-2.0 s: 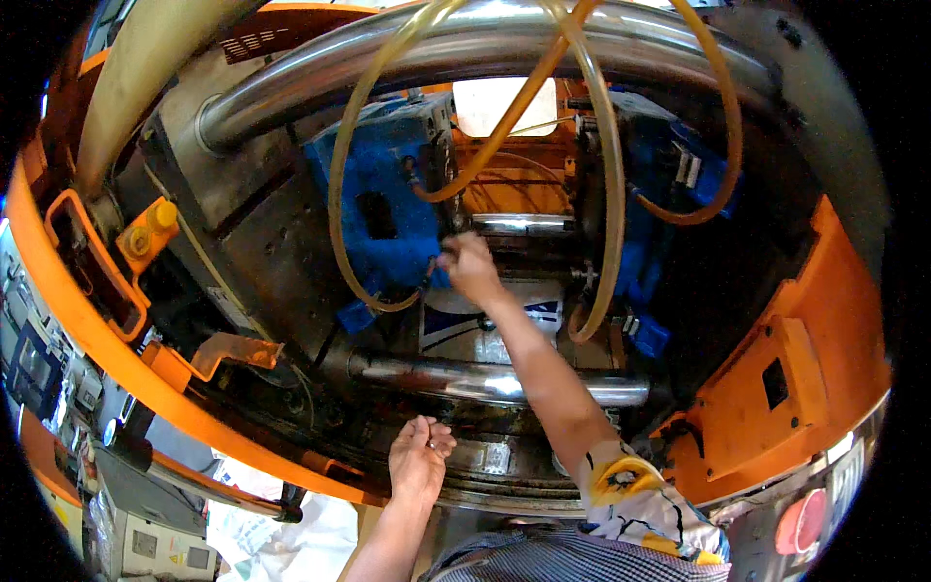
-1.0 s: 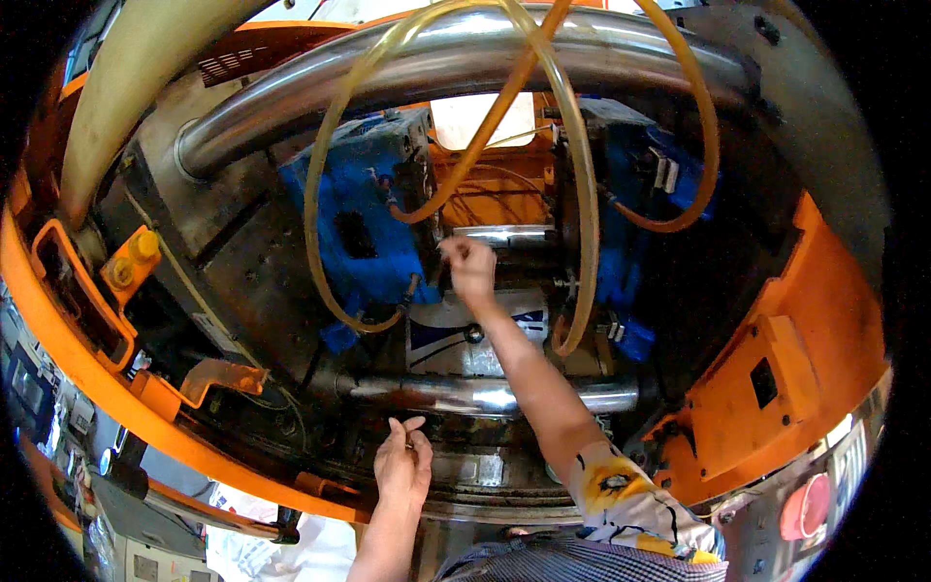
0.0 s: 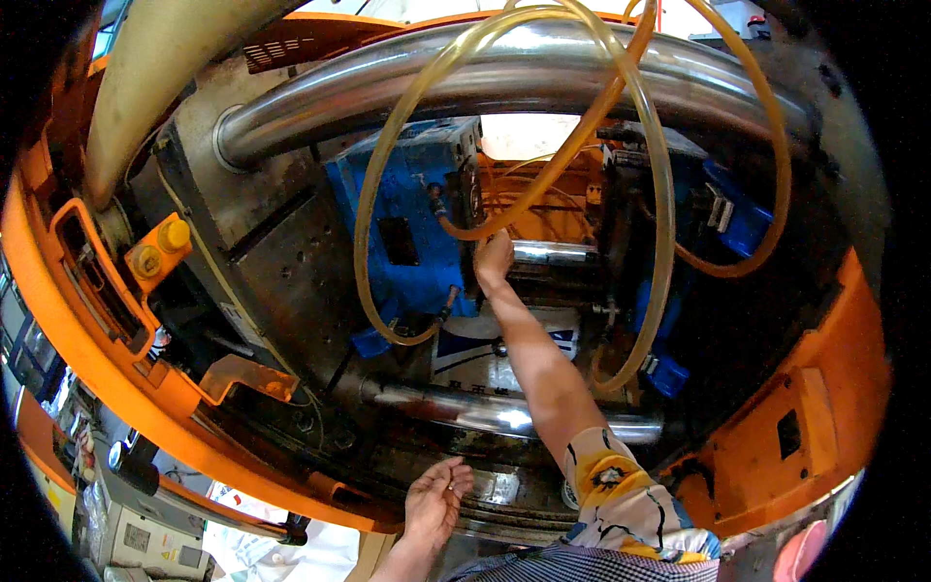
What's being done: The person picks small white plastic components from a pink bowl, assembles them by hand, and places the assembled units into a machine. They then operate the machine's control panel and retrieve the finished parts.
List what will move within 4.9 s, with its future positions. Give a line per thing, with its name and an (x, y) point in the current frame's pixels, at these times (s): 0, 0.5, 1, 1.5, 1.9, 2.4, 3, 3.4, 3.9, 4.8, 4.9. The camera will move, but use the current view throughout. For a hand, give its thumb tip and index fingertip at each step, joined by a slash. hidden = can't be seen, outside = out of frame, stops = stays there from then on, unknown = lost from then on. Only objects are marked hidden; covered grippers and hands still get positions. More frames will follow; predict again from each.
bunch of small metal inserts: (448, 492) (437, 483) (438, 463) (442, 489) (439, 491) (439, 492) (448, 467) (447, 469) (441, 500) (469, 501) (482, 500)
left hand: (441, 464)/(458, 461) (424, 450)/(445, 461) (417, 432)/(453, 447) (432, 459)/(459, 466) (430, 460)/(453, 467) (427, 465)/(447, 460) (434, 441)/(455, 455) (434, 442)/(461, 444) (434, 471)/(458, 474) (464, 477)/(479, 475) (481, 481)/(491, 482)
right hand: (485, 229)/(486, 227) (470, 262)/(472, 253) (446, 441)/(441, 431) (489, 207)/(488, 205) (480, 201)/(482, 199) (479, 220)/(479, 196) (452, 452)/(449, 439) (472, 309)/(470, 303) (476, 178)/(480, 177) (472, 225)/(473, 207) (460, 349)/(455, 336)

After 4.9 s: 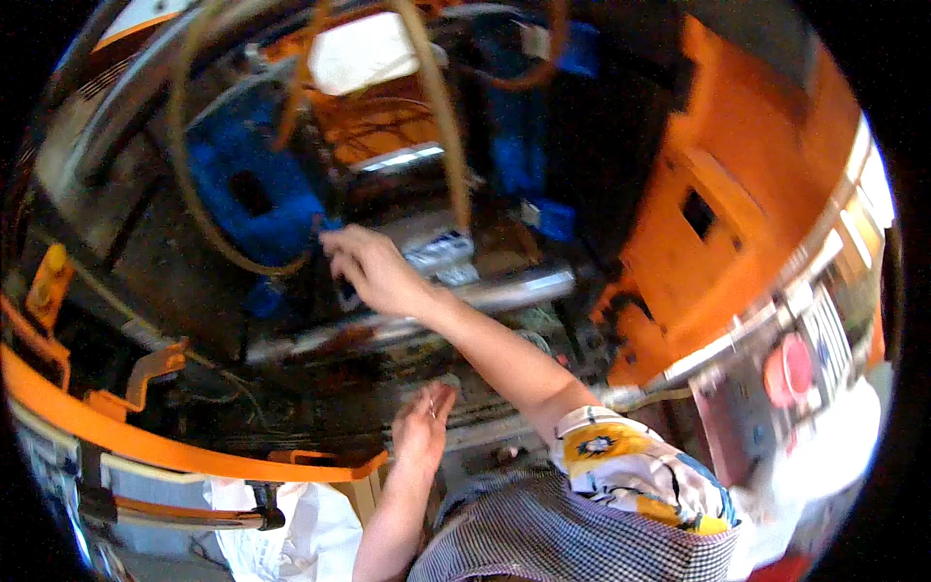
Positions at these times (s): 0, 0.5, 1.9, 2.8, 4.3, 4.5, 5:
orange sliding safety door: (124, 444) (124, 444) (124, 444) (73, 373) (616, 36) (616, 40) (595, 28)
left hand: (422, 390)/(433, 388) (522, 355)/(506, 334) (289, 517)/(232, 531) (239, 467)/(258, 472) (688, 405)/(675, 425) (689, 398)/(676, 421) (685, 395)/(674, 420)
right hand: (342, 262)/(333, 252) (603, 509)/(608, 509) (718, 424)/(734, 402) (751, 366)/(767, 348) (804, 315)/(829, 284) (809, 294)/(839, 261) (827, 244)/(852, 206)

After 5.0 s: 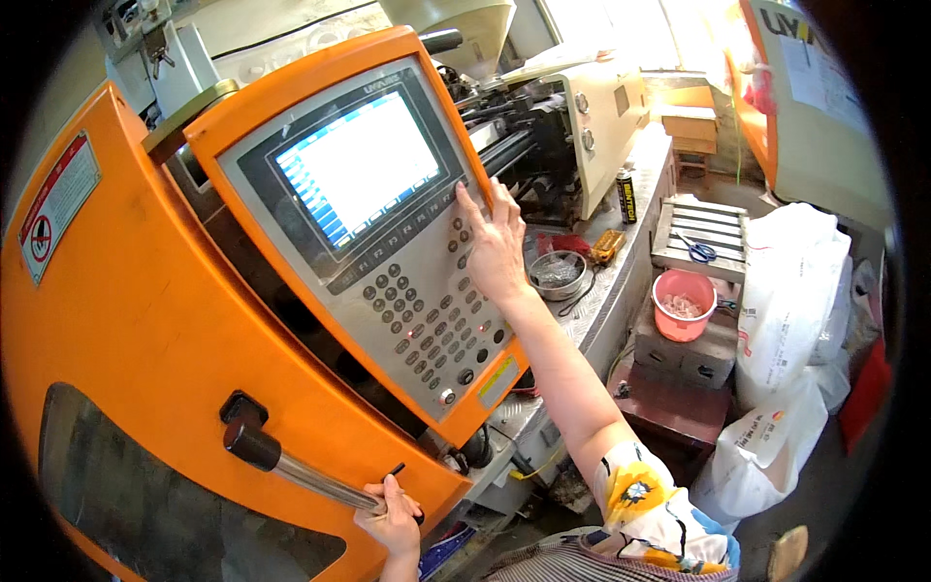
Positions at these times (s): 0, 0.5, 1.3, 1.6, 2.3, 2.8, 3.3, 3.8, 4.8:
right hand: (487, 240)/(464, 187) (409, 315)/(353, 287) (486, 242)/(470, 192) (491, 236)/(469, 188) (397, 316)/(351, 292) (408, 302)/(358, 280) (440, 282)/(397, 247) (450, 277)/(413, 235) (428, 300)/(383, 262)

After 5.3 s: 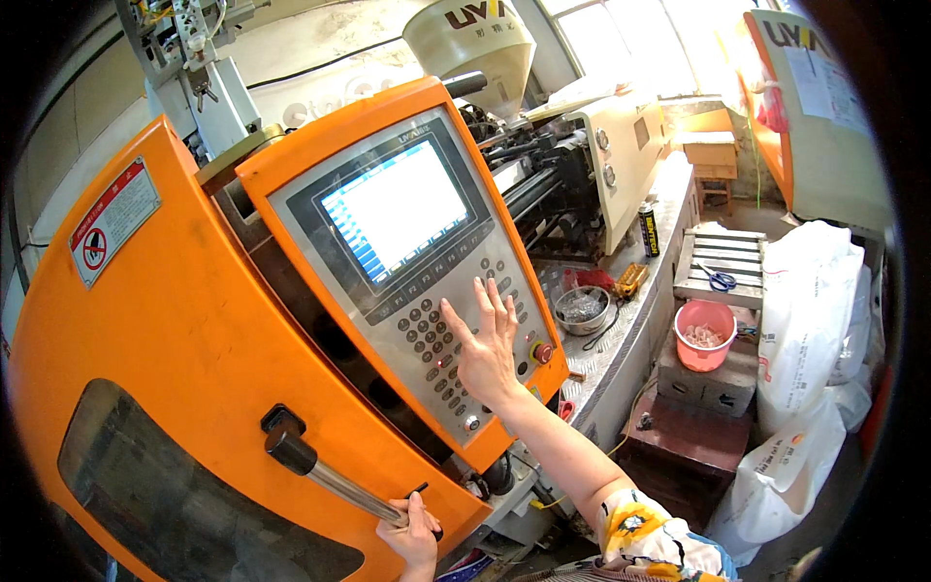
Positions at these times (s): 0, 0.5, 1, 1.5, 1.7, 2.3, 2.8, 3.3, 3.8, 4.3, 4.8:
orange sliding safety door: (186, 407) (192, 422) outside stops
left hand: (411, 495)/(418, 512) (414, 498)/(422, 510) (455, 566)/(413, 558) outside unknown
right hand: (471, 343)/(449, 305) (468, 356)/(442, 324) (466, 556)/(451, 559) outside outside unknown

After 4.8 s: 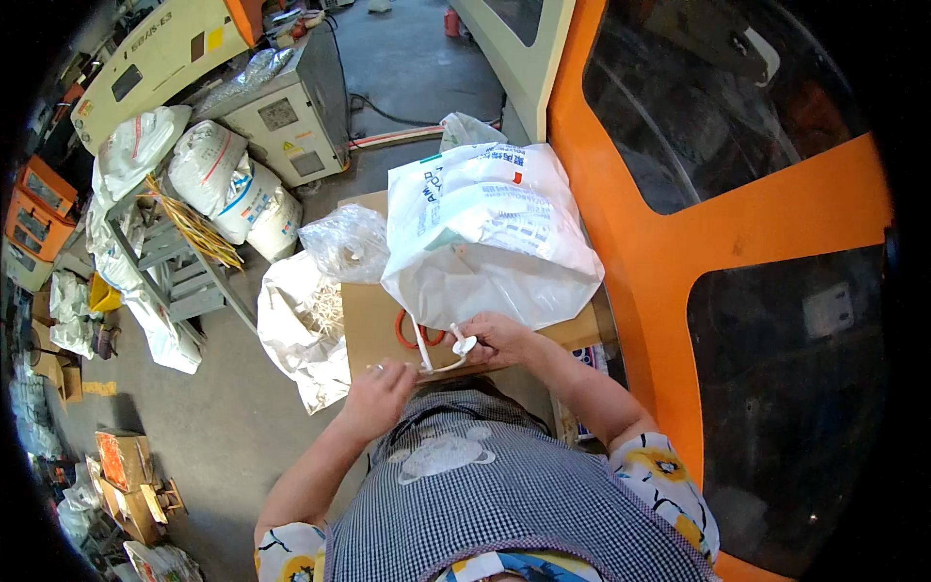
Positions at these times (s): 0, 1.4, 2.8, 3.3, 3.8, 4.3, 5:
orange sliding safety door: (735, 259) (735, 259) (735, 259) (735, 259) (735, 259) hidden (874, 347)
white plastic runner with round parts: (428, 364) (408, 334) (354, 371) hidden hidden hidden hidden
left hand: (408, 381)/(411, 372) (397, 324)/(410, 328) (354, 383)/(352, 376) (335, 290)/(331, 276) (590, 489)/(623, 472) outside (703, 521)/(708, 516)
right hand: (458, 326)/(448, 340) (429, 348)/(414, 335) (471, 305)/(468, 323) (504, 317)/(495, 315) (609, 485)/(598, 457) (608, 541)/(602, 528) (620, 514)/(614, 508)

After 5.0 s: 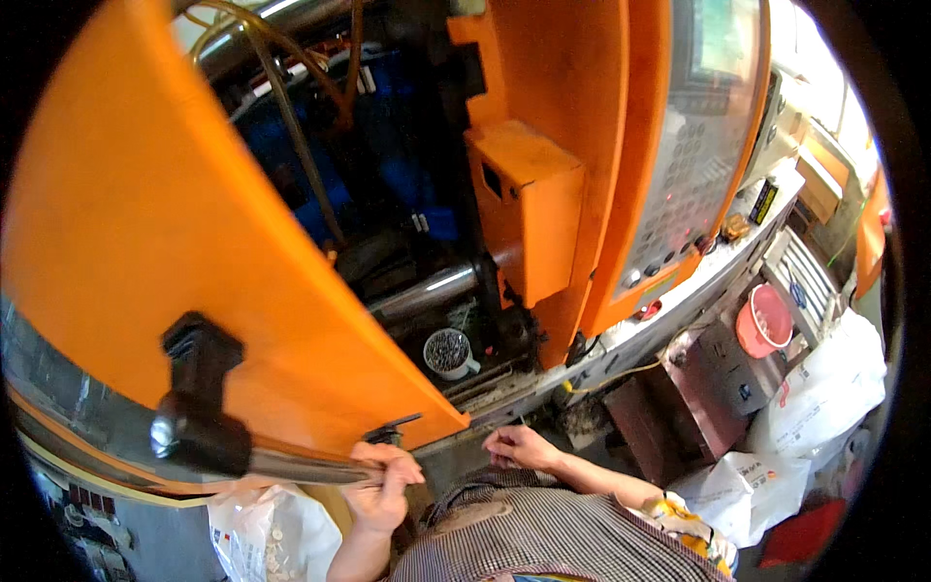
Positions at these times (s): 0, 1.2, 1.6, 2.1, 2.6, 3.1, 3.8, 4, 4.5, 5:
orange sliding safety door: (175, 291) (108, 447) (104, 463) (124, 452) (155, 442) (163, 435) stops
white plastic runner with round parts: hidden (262, 203) (261, 190) (249, 261) (297, 537) (275, 514) hidden hidden hidden hidden
bunch of small metal inserts: hidden hidden hidden hidden hidden hidden (444, 349) (413, 369) (360, 374) (332, 384)
left hand: (400, 460)/(390, 458) (210, 488)/(217, 495) (215, 492)/(215, 497) (223, 493)/(218, 498) (228, 481)/(230, 483) (262, 528)/(227, 537) (412, 370)/(418, 370) (400, 355)/(423, 354) (353, 362)/(364, 349) (325, 374)/(333, 362)
right hand: (490, 446)/(488, 450) (293, 219)/(297, 213) (284, 174)/(280, 180) (286, 237)/(287, 238) (332, 533)/(328, 533) (408, 409)/(404, 409) (446, 353)/(443, 346) (416, 368)/(415, 362) (340, 303)/(340, 302) (286, 211)/(290, 210)

